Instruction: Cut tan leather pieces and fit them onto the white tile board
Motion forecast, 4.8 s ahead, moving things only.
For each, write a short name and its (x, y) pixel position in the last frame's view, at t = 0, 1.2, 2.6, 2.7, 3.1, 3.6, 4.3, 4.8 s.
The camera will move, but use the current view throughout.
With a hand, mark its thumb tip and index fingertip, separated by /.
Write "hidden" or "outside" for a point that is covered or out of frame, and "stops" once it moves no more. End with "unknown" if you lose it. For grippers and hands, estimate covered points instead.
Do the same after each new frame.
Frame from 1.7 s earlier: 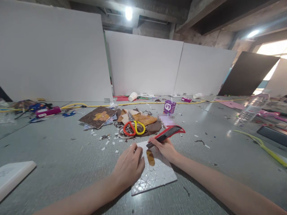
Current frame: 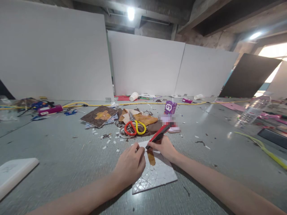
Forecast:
right hand: (148, 143)/(151, 143) (152, 136)/(157, 139) (150, 143)/(154, 138) (149, 144)/(154, 138) (150, 142)/(155, 138) (150, 142)/(154, 139) (150, 143)/(155, 137) (151, 141)/(156, 145)

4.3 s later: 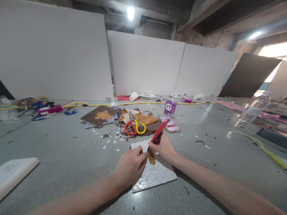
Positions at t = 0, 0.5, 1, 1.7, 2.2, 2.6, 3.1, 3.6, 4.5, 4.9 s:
red and black utility knife: (159, 131) (162, 133) (162, 133) (166, 134) (166, 134) (166, 134) (164, 136) (167, 136) (169, 133) (174, 133)
left hand: (144, 159)/(145, 161) (145, 158)/(145, 160) (144, 158)/(145, 160) (144, 158)/(148, 156) (145, 158)/(148, 156) (144, 158)/(148, 156) (145, 158)/(148, 157) (145, 158)/(148, 157) (144, 154)/(147, 152) (152, 167)/(151, 169)
right hand: (150, 143)/(155, 136) (150, 140)/(156, 145) (150, 142)/(155, 144) (151, 140)/(151, 142) (152, 139)/(151, 142) (151, 140)/(152, 142) (151, 142)/(150, 144) (152, 142)/(151, 145) (152, 137)/(153, 139) (157, 133)/(153, 136)

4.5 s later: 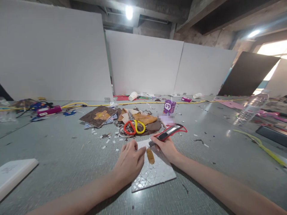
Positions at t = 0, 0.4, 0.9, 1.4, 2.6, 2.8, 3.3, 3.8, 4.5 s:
red and black utility knife: (168, 133) (173, 133) (169, 133) (168, 133) (160, 136) (160, 136) (160, 137) (162, 134) (163, 135)
white tile board: (151, 165) (151, 163) (147, 155) (149, 158) stops
left hand: (143, 153)/(146, 152) (151, 167)/(150, 168) (146, 157)/(145, 156) (146, 157)/(146, 158) (146, 160)/(145, 147) stops
right hand: (151, 137)/(152, 138) (156, 132)/(152, 135) (151, 140)/(152, 143) (151, 137)/(153, 141) (147, 148)/(151, 148) (147, 148)/(151, 147) (146, 149)/(150, 148) (148, 145)/(151, 144) (148, 149)/(151, 146)

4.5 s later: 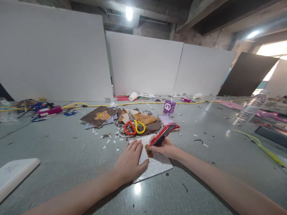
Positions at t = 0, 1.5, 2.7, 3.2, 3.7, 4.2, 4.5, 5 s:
red and black utility knife: (163, 134) (163, 138) (166, 136) (166, 134) (168, 131) (169, 131) stops
left hand: (147, 159)/(145, 146) (147, 159)/(145, 146) (147, 159)/(145, 146) (147, 160)/(145, 146) (146, 160)/(147, 147) (147, 160)/(150, 148) (147, 160)/(153, 150) (147, 161)/(150, 148)
right hand: (148, 148)/(151, 146) (150, 152)/(152, 150) (150, 145)/(152, 148) (150, 142)/(152, 147) (154, 134)/(155, 139) (156, 132)/(157, 135) (156, 131)/(158, 135) (155, 133)/(155, 138)

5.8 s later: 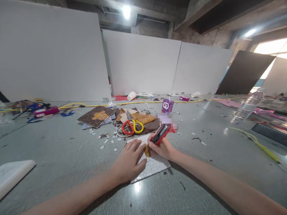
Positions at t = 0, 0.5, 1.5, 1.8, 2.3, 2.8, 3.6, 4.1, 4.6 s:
red and black utility knife: (161, 133) (161, 147) (167, 139) (167, 141) (167, 138) (167, 138) (165, 142) (167, 138) (166, 138)

